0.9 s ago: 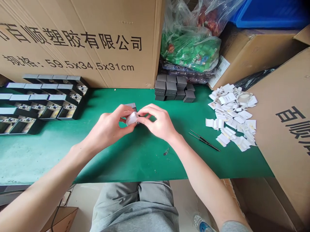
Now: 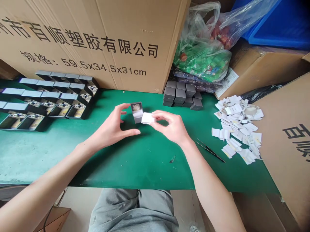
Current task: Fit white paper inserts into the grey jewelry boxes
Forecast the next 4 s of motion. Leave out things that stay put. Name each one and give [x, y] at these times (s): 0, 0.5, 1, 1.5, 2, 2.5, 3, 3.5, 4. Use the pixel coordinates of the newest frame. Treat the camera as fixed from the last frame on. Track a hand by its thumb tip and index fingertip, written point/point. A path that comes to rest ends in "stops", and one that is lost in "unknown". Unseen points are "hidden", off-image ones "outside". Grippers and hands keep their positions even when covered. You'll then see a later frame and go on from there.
white paper insert: [148, 119] [149, 118] [145, 122] [144, 122] [144, 120] [143, 118] [144, 124] [143, 128] [145, 129]
grey hinged jewelry box: [138, 113] [143, 114] [146, 117] [145, 116] [144, 115] [143, 113] [140, 118] [138, 123] [140, 124]
left hand: [140, 129]/[130, 108] [143, 127]/[141, 102] [144, 129]/[144, 106] [144, 129]/[144, 106] [144, 128]/[144, 106] [146, 128]/[140, 106] [144, 131]/[140, 111] [146, 133]/[141, 118] [147, 133]/[145, 116]
right hand: [151, 124]/[150, 119] [152, 123]/[150, 120] [148, 126]/[146, 124] [147, 126]/[144, 121] [146, 125]/[144, 121] [147, 122]/[148, 122] [147, 121]/[146, 119] [143, 123]/[142, 121] [145, 123]/[144, 125]

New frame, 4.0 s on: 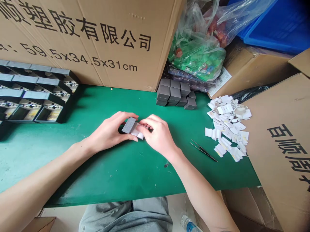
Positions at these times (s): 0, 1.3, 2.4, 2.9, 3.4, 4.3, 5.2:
white paper insert: [138, 133] [133, 127] [130, 123] [133, 125] [134, 124] [135, 125] [133, 127]
grey hinged jewelry box: [132, 128] [132, 121] [131, 118] [136, 121] [137, 120] [136, 117] [135, 119]
left hand: [140, 139]/[137, 118] [128, 120]/[114, 117] [135, 134]/[127, 110] [139, 133]/[131, 111] [139, 132]/[136, 107] [136, 121]/[133, 121] [131, 120]/[125, 114]
right hand: [138, 126]/[136, 128] [140, 128]/[136, 126] [137, 123]/[134, 116] [138, 123]/[134, 124] [139, 123]/[134, 120] [139, 121]/[135, 120] [138, 123]/[135, 124]

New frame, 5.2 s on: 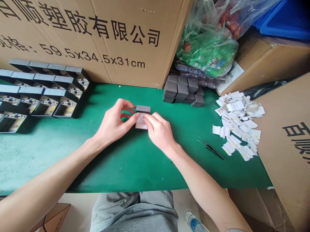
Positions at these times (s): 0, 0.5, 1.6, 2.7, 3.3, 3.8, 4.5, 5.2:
white paper insert: [141, 122] [140, 125] [137, 129] [141, 116] [143, 116] [156, 115] [157, 126] [152, 124]
grey hinged jewelry box: [142, 115] [141, 118] [140, 120] [141, 112] [143, 114] [141, 110] [138, 110] [146, 116]
left hand: [139, 116]/[133, 110] [138, 117]/[141, 117] [136, 119]/[141, 119] [139, 126]/[138, 99] [141, 128]/[140, 109] [140, 124]/[135, 107] [139, 122]/[130, 109] [142, 130]/[138, 115]
right hand: [145, 119]/[142, 120] [144, 121]/[140, 121] [142, 123]/[140, 126] [147, 117]/[141, 112] [146, 117]/[141, 116] [163, 108]/[157, 112] [156, 131]/[155, 128] [154, 127]/[150, 126]

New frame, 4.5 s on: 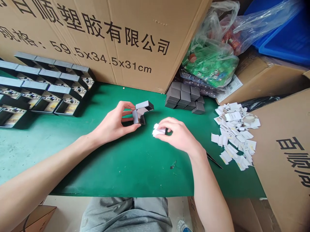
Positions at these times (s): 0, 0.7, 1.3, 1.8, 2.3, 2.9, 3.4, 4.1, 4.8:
white paper insert: [158, 130] [155, 128] [151, 126] [148, 119] [145, 114] [143, 113] [143, 117] [149, 127] [149, 127]
grey hinged jewelry box: [142, 113] [149, 119] [149, 120] [148, 116] [149, 112] [148, 117] [149, 119] [146, 133] [146, 133]
left hand: [142, 125]/[134, 111] [145, 133]/[141, 118] [146, 133]/[144, 125] [144, 130]/[140, 121] [138, 112]/[142, 111] [140, 114]/[145, 113] [145, 122]/[144, 109] [146, 130]/[148, 119] [146, 129]/[145, 122]
right hand: [157, 136]/[157, 132] [156, 131]/[153, 130] [152, 130]/[145, 126] [148, 126]/[145, 127] [150, 126]/[146, 118] [150, 125]/[146, 122] [149, 127]/[145, 125] [140, 138]/[147, 124] [141, 138]/[148, 123]

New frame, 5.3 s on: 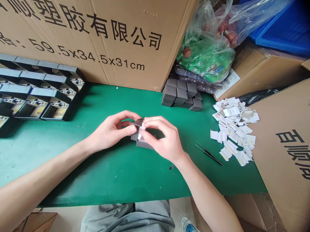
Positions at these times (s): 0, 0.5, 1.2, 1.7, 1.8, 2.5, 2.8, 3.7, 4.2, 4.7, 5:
white paper insert: [141, 132] [144, 133] [141, 134] [139, 135] [139, 136] [140, 130] [140, 129] [142, 131] [144, 131] [140, 129] [138, 126]
grey hinged jewelry box: [140, 134] [141, 133] [141, 139] [137, 141] [137, 141] [137, 139] [139, 136] [140, 140] [141, 141] [140, 134] [138, 126]
left hand: [140, 128]/[139, 121] [141, 132]/[139, 122] [140, 123]/[140, 125] [142, 128]/[145, 124] [142, 128]/[144, 123] [142, 131]/[143, 120] [140, 127]/[141, 117] [144, 133]/[145, 126] [144, 134]/[145, 126] [144, 128]/[141, 120] [138, 125]/[136, 116]
right hand: [143, 131]/[145, 132] [142, 131]/[144, 133] [142, 128]/[143, 123] [143, 128]/[142, 128] [142, 128]/[143, 127] [141, 135]/[141, 123] [144, 130]/[145, 122] [139, 143]/[134, 149] [138, 147]/[136, 157] [129, 152]/[138, 146] [142, 133]/[143, 138]

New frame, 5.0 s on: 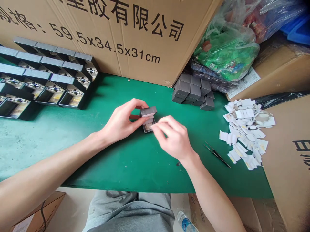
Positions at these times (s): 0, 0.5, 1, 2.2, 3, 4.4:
grey hinged jewelry box: [149, 119] [150, 120] [151, 121] [149, 116] [150, 119] [154, 112]
left hand: [149, 118]/[147, 109] [148, 118]/[153, 109] [148, 119]/[154, 111] [149, 118]/[150, 108] [148, 120]/[153, 114] [147, 118]/[153, 104]
right hand: [154, 126]/[153, 131] [149, 121]/[151, 109] [155, 118]/[153, 106] [157, 116]/[154, 108] [159, 118]/[151, 112] [159, 116]/[158, 102]

